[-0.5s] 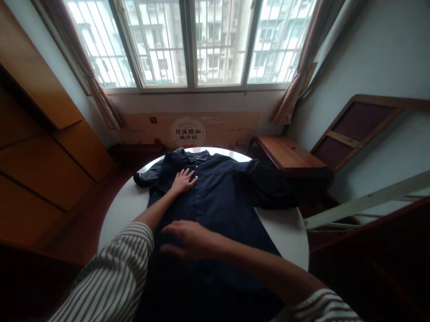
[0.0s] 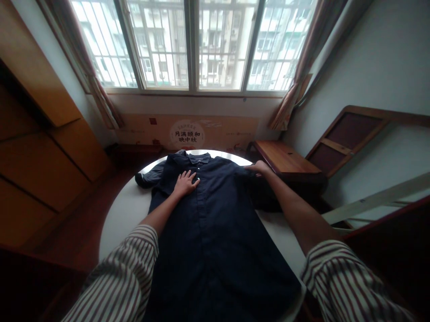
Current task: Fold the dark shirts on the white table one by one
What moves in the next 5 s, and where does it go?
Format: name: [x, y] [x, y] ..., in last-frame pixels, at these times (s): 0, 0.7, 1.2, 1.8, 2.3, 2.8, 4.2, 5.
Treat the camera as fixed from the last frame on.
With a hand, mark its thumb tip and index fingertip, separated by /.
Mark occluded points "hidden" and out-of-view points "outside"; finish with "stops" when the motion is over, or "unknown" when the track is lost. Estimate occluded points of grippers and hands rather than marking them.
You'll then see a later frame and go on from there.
navy button-up shirt: [205, 225] [203, 222] [202, 224] [202, 228] [202, 228] [202, 228] [201, 226] [202, 194]
left hand: [199, 181]/[196, 173] [200, 181]/[195, 173] [200, 181]/[196, 173] [200, 180]/[196, 173] [194, 179]/[196, 176] outside/[157, 302] [68, 272]/[83, 274] [167, 167]/[166, 162]
right hand: [243, 166]/[252, 167] [227, 162]/[232, 162] unknown

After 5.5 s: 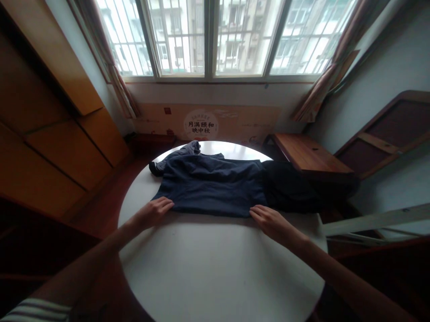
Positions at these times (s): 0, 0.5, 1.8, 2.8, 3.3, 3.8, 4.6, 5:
navy button-up shirt: [211, 186] [207, 239] [207, 233] [208, 231] [210, 234] [206, 229] [203, 227] [205, 225]
left hand: [165, 210]/[174, 210] [153, 228]/[156, 224] [198, 198]/[203, 190] [133, 273]/[161, 263] [80, 218]/[93, 208] [165, 164]/[162, 166] [153, 191]/[149, 183] [160, 209]/[159, 207]
right hand: [260, 219]/[250, 220] [258, 226]/[254, 222] [211, 203]/[210, 190] [274, 290]/[249, 266] [321, 211]/[322, 203] [240, 171]/[244, 163] [219, 212]/[217, 197] [223, 237]/[216, 219]

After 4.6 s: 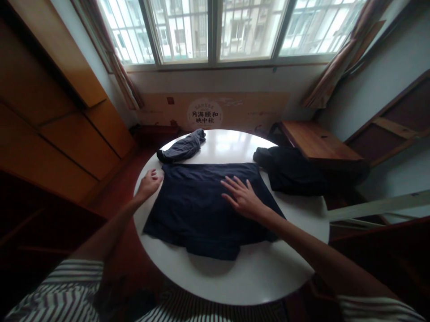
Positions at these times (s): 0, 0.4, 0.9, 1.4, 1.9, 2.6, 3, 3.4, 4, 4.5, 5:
navy button-up shirt: [211, 207] [212, 206] [228, 212] [244, 204] [245, 206] stops
left hand: [163, 176]/[158, 170] [171, 191]/[170, 190] [234, 186]/[227, 160] [284, 228]/[278, 199] [228, 165]/[232, 163] [219, 159]/[217, 162] [220, 163]/[216, 166] [230, 164]/[235, 163] [256, 174]/[259, 168] [254, 172]/[258, 166] [224, 167]/[226, 163]
right hand: [226, 195]/[223, 181] [229, 216]/[223, 200] [242, 164]/[229, 167] unknown

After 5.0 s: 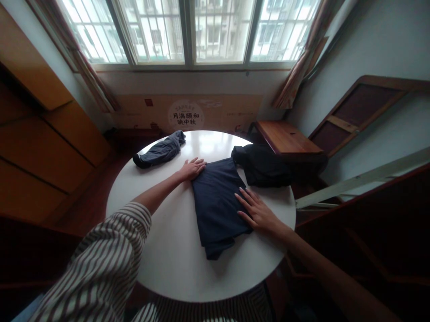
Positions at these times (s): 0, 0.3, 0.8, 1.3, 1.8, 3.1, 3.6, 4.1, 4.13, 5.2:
navy button-up shirt: [222, 204] [223, 204] [223, 206] [201, 114] [205, 192] [209, 193] [208, 191] [208, 195] stops
left hand: [204, 167]/[206, 163] [201, 165]/[194, 165] [206, 166]/[207, 160] [181, 105]/[177, 95] [180, 225]/[188, 220] [220, 200]/[217, 199] [221, 222]/[218, 222] [222, 234]/[219, 232] [222, 236]/[219, 233] [189, 174]/[183, 169]
right hand: [239, 212]/[234, 195] [246, 200]/[241, 195] [227, 166]/[221, 156] [233, 105]/[233, 105] [230, 230]/[227, 220] [226, 186]/[227, 194] [226, 165]/[225, 156] [201, 176]/[200, 165] [200, 176]/[199, 165] [233, 185]/[236, 178]

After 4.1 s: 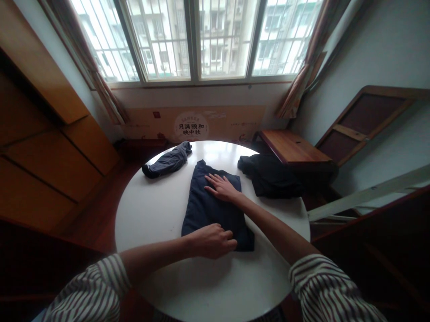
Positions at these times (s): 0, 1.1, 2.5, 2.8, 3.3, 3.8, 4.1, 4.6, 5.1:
navy button-up shirt: [216, 207] [216, 207] [216, 215] [219, 204] [214, 202] [212, 202] [213, 201] [212, 169] [215, 211]
left hand: [232, 251]/[229, 247] [197, 184]/[191, 180] [193, 214]/[190, 190] [196, 183]/[190, 173] [194, 187]/[187, 176] [200, 195]/[202, 183] [198, 191]/[196, 184] [191, 184]/[198, 178] [209, 213]/[213, 207]
right hand: [207, 187]/[206, 176] [241, 196]/[244, 189] [245, 211]/[242, 184] [239, 185]/[241, 169] [227, 190]/[232, 175] [220, 195]/[219, 183] [226, 190]/[225, 181] [240, 186]/[224, 178] [223, 217]/[213, 202]

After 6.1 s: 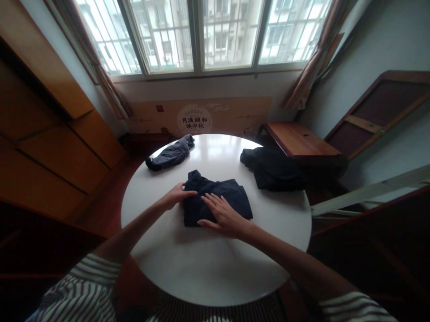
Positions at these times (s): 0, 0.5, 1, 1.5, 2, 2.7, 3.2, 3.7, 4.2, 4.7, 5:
navy button-up shirt: [215, 202] [198, 197] [218, 209] [221, 205] [227, 193] [282, 164] [280, 163] [276, 161] stops
left hand: [199, 190]/[191, 183] [218, 180]/[217, 160] [206, 181]/[204, 175] [220, 186]/[221, 178] [227, 171]/[227, 166] [277, 138]/[276, 134] [292, 180]/[281, 162] [283, 192]/[286, 179] [283, 188]/[285, 178] [188, 158]/[185, 150] [180, 162]/[179, 162]
right hand: [198, 228]/[200, 197] [221, 194]/[214, 176] [237, 193]/[223, 181] [232, 187]/[229, 179] [238, 200]/[238, 184] [290, 164]/[287, 156] [271, 148]/[269, 143] [250, 148]/[250, 147] [252, 142]/[254, 138] [252, 180]/[256, 189] [231, 188]/[236, 196]

